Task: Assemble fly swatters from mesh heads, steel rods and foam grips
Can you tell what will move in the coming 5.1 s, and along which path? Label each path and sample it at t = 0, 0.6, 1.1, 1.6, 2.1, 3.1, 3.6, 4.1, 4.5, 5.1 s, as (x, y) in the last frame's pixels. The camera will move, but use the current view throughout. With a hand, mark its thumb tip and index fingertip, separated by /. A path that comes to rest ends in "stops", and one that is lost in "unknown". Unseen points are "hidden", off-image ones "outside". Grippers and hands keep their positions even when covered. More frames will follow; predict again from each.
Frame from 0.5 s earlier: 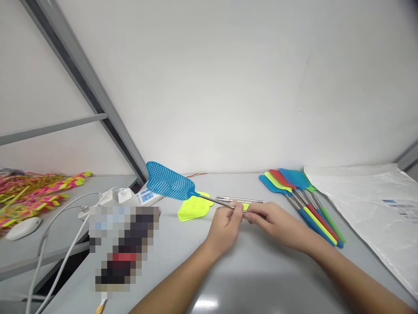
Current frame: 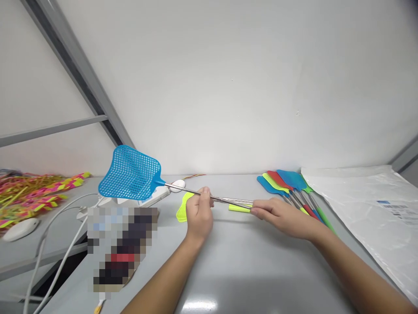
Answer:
blue fly swatter: (196, 194) (193, 196) (211, 194) (184, 189) (190, 187) (190, 192) (196, 193) (207, 198) (219, 201) (222, 211)
left hand: (207, 188)/(209, 208) (218, 196)/(216, 219) (198, 183)/(199, 204) (217, 186)/(219, 209) (218, 183)/(220, 205) (204, 184)/(205, 202) (228, 196)/(234, 217) (212, 189)/(218, 206) (248, 209)/(248, 231) (188, 180)/(201, 185)
right hand: (253, 209)/(267, 222) (269, 220)/(274, 230) (337, 243)/(344, 251) (301, 236)/(306, 240) (313, 231)/(322, 239) (324, 231)/(324, 231) (297, 242)/(299, 246) (294, 247)/(298, 250) (279, 248)/(285, 256) (281, 252)/(288, 260)

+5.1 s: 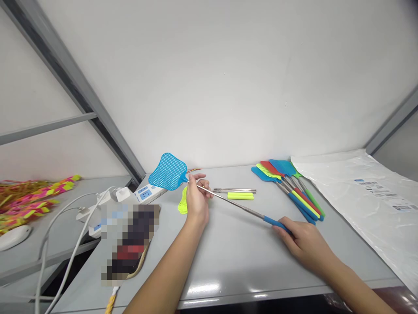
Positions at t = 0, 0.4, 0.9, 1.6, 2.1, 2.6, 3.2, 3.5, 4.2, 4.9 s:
blue fly swatter: (222, 198) (217, 202) (225, 206) (300, 179) (297, 178) (278, 179) (290, 186) stops
bunch of colorful fly swatters: (288, 185) (288, 185) (288, 185) (288, 185) (286, 181) (273, 184) (279, 189) stops
neon yellow mesh head: (183, 202) (183, 202) (183, 202) (183, 202) (183, 202) (183, 202) (181, 194) (179, 200) (188, 188) (231, 237)
telescopic steel rod: (235, 191) (235, 191) (235, 191) (235, 191) (235, 191) (235, 191) (235, 191) (235, 191) (227, 193) (225, 194)
left hand: (187, 173)/(200, 177) (182, 180)/(191, 173) (210, 184)/(217, 174) (248, 201)/(254, 209) (240, 194)/(245, 205) (225, 186)/(228, 196) (211, 190)/(211, 189) (214, 196)/(213, 195) (213, 196)/(211, 197) (243, 202)/(237, 212)
right hand: (276, 229)/(282, 235) (270, 232)/(278, 239) (244, 228)/(249, 242) (311, 188)/(312, 195) (288, 188)/(300, 186) (282, 194)/(285, 187) (238, 191)/(239, 190) (240, 192)/(242, 194) (238, 187)/(241, 191) (234, 191)/(236, 193)

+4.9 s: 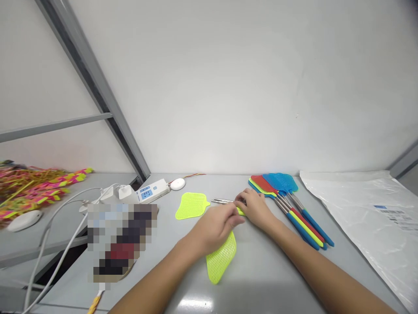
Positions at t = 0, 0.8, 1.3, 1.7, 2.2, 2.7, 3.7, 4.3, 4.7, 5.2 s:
neon yellow mesh head: (221, 256) (207, 239) stops
telescopic steel rod: (225, 202) (253, 178) (233, 210) (241, 198) (271, 187) (273, 189) (251, 193) (282, 205) (277, 207) (273, 207)
neon yellow foam grip: (240, 212) (240, 212) (237, 217) (234, 211) (237, 220) (249, 224) (245, 221) (264, 229) (258, 237) (255, 238)
left hand: (241, 216)/(235, 225) (243, 224)/(237, 228) (226, 223)/(223, 227) (232, 204)/(229, 206) (232, 202)/(239, 212) (257, 224)/(252, 233) (255, 213)/(261, 221) (262, 220)/(265, 248) (275, 236)/(270, 249) (279, 239)/(280, 226)
right hand: (235, 201)/(237, 204) (251, 188)/(249, 188) (239, 218)/(246, 219) (238, 211)/(247, 216) (259, 187)/(254, 197) (271, 177)/(269, 194) (250, 206)/(235, 204) (284, 174)/(276, 191) (267, 185)/(267, 206) (251, 197)/(257, 217)

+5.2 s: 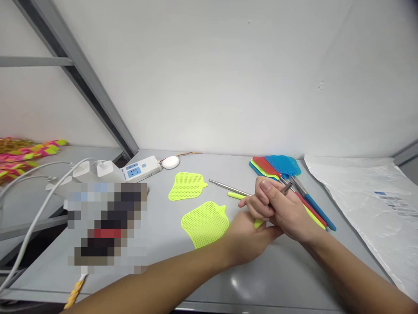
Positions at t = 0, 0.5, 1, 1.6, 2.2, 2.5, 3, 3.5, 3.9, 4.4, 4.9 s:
neon yellow mesh head: (205, 224) (205, 224) (205, 246) (229, 257) (300, 151) (297, 151) (291, 154) (288, 152) stops
telescopic steel rod: (282, 193) (233, 170) (184, 148) (239, 173) (264, 197) (262, 195) (265, 197) (263, 192) (261, 191) (259, 190) (258, 188)
neon yellow foam grip: (257, 224) (229, 198) (198, 169) hidden hidden hidden hidden hidden (242, 231) (241, 221) (241, 221)
right hand: (262, 181)/(267, 204) (280, 178)/(246, 187) (204, 281)/(198, 223) (221, 251)/(222, 223) (315, 149)/(298, 147) (308, 149)/(291, 149) (300, 148)/(285, 154) (298, 152)/(288, 163) (294, 154)/(288, 165) (296, 153)/(289, 167) (298, 151)/(291, 164)

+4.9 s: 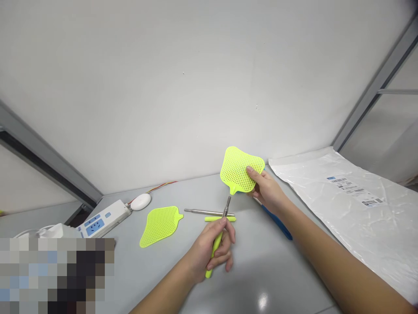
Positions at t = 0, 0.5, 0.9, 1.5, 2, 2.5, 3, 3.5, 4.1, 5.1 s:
neon yellow mesh head: (240, 169) (237, 173) (237, 173) (236, 176) (234, 177) (222, 170) (226, 160) (243, 141) (246, 147) (237, 131)
telescopic steel rod: (226, 209) (226, 209) (226, 208) (225, 214) (223, 216) (216, 215) (227, 205) (237, 206) (233, 209) (226, 193)
neon yellow foam grip: (214, 251) (214, 250) (214, 250) (214, 253) (207, 264) (210, 255) (227, 239) (232, 247) (210, 296) (202, 284)
left hand: (224, 218)/(232, 240) (225, 218)/(233, 241) (224, 217)/(232, 240) (225, 218)/(232, 241) (224, 217)/(227, 241) (218, 217)/(227, 235) (231, 223)/(236, 242) (237, 229)/(242, 252) (226, 218)/(231, 242) (218, 211)/(221, 234)
right hand: (248, 168)/(248, 179) (244, 170)/(243, 182) (245, 170)/(243, 179) (242, 175)/(245, 187) (240, 177)/(244, 190) (216, 207)/(222, 219) (227, 189)/(224, 197) (238, 178)/(235, 186) (235, 179)/(234, 191) (217, 200)/(219, 214)

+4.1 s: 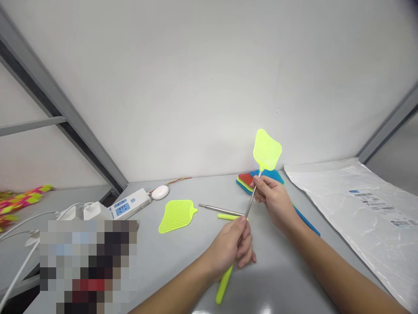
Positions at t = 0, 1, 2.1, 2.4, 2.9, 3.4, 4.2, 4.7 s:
neon yellow mesh head: (266, 149) (259, 133) (316, 110) (307, 108) (351, 87) (336, 91) (361, 72) (373, 78)
telescopic steel rod: (249, 208) (243, 192) (273, 181) (264, 181) (283, 176) (274, 175) (283, 170) (289, 174)
neon yellow foam grip: (225, 283) (217, 271) (215, 277) (213, 270) (212, 275) (208, 271) (207, 273) (211, 277)
left hand: (242, 215)/(245, 238) (234, 207)/(236, 230) (244, 216)/(244, 240) (239, 213)/(239, 235) (246, 218)/(241, 242) (242, 216)/(237, 239) (244, 217)/(237, 240) (247, 220)/(240, 243)
right hand: (253, 179)/(250, 190) (235, 197)/(235, 210) (265, 171)/(265, 189) (245, 190)/(250, 203) (271, 172)/(268, 192) (255, 182)/(255, 203) (254, 184)/(255, 205) (259, 185)/(256, 208)

